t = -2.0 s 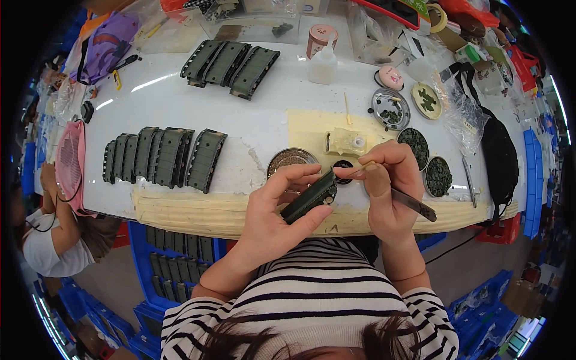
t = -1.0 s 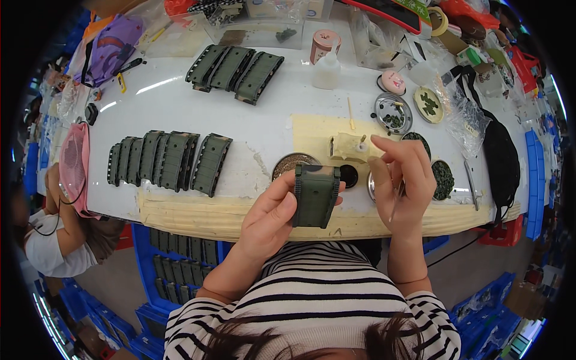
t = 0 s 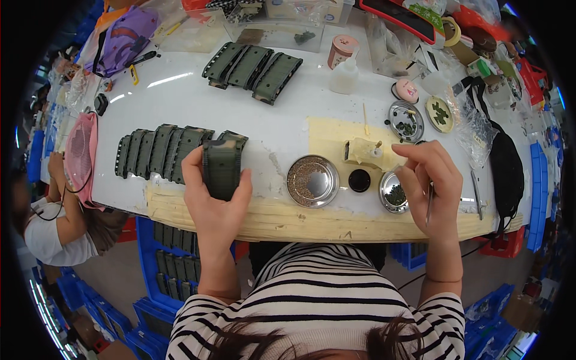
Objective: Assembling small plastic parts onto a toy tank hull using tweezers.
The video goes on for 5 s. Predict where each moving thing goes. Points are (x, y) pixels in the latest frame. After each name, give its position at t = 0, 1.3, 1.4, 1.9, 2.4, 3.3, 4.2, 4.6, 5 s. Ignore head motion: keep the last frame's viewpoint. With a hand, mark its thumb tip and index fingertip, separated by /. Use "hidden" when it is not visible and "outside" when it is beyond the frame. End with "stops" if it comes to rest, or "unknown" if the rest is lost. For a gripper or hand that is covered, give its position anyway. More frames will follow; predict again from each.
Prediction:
green camouflage toy tank hull: (223, 166) (224, 151) (224, 152) (225, 153) (220, 151) (220, 159) stops
green camouflage toy tank hull: (277, 76) (277, 76) (277, 76) (277, 76) (277, 76) (283, 71) (321, 191) (335, 204) (347, 207)
metal tweezers: (429, 202) (449, 195) (445, 195) (442, 193) (450, 191) (388, 85) (403, 272) (386, 264) (396, 261)
translucent glue bottle: (345, 76) (435, 160) (434, 158) (437, 153) (437, 155) (366, 82) stops
left hand: (247, 175)/(211, 143) (231, 160)/(206, 129) (231, 159)/(206, 128) (232, 160)/(209, 121) (228, 157)/(205, 129) (285, 88)/(271, 62) (321, 201)/(316, 174) (328, 204)/(334, 166) (330, 217)/(346, 175)
right hand: (399, 170)/(400, 146) (442, 175)/(443, 153) (447, 173)/(444, 150) (453, 167)/(444, 144) (452, 169)/(447, 147) (369, 92)/(375, 72) (365, 254)/(382, 216) (354, 234)/(376, 200) (361, 236)/(385, 195)

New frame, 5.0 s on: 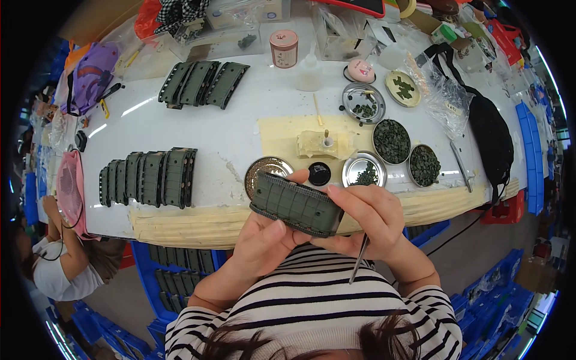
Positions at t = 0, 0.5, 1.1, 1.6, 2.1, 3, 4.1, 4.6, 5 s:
green camouflage toy tank hull: (295, 205) (317, 240) (308, 216) (300, 209) (296, 204) (296, 206) (299, 209) (297, 208) (294, 203)
metal tweezers: (361, 255) (377, 252) (395, 155) (400, 156) (410, 187) (380, 204) (380, 208) (368, 224) (348, 257)
left hand: (277, 219)/(299, 172) (307, 245)/(326, 219) (303, 219)/(316, 195) (300, 210)/(307, 189) (298, 209)/(298, 176) (300, 213)/(272, 157) (302, 220)/(264, 160) (300, 218)/(285, 172) (298, 211)/(312, 207)
right hand: (322, 232)/(333, 187) (338, 254)/(323, 204) (391, 136)/(392, 131) (397, 142)/(400, 137) (368, 166)/(365, 154) (324, 194)/(326, 183) (330, 194)/(335, 185) (330, 192)/(327, 180) (318, 217)/(310, 206)

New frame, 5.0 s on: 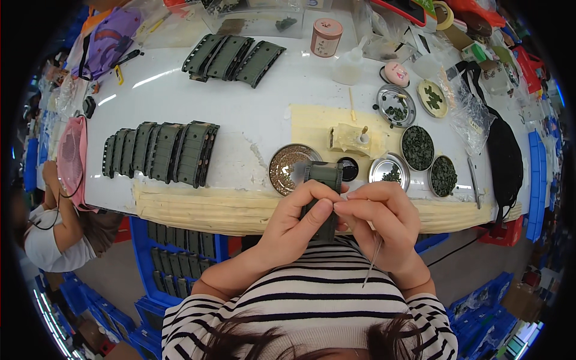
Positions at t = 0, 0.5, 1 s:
metal tweezers: (373, 257) (365, 260) (381, 231)
left hand: (327, 205)/(339, 202) (322, 203)/(333, 207) (326, 213)/(295, 147)
right hand: (346, 213)/(343, 201) (341, 218)/(341, 207) (358, 190)/(365, 178)

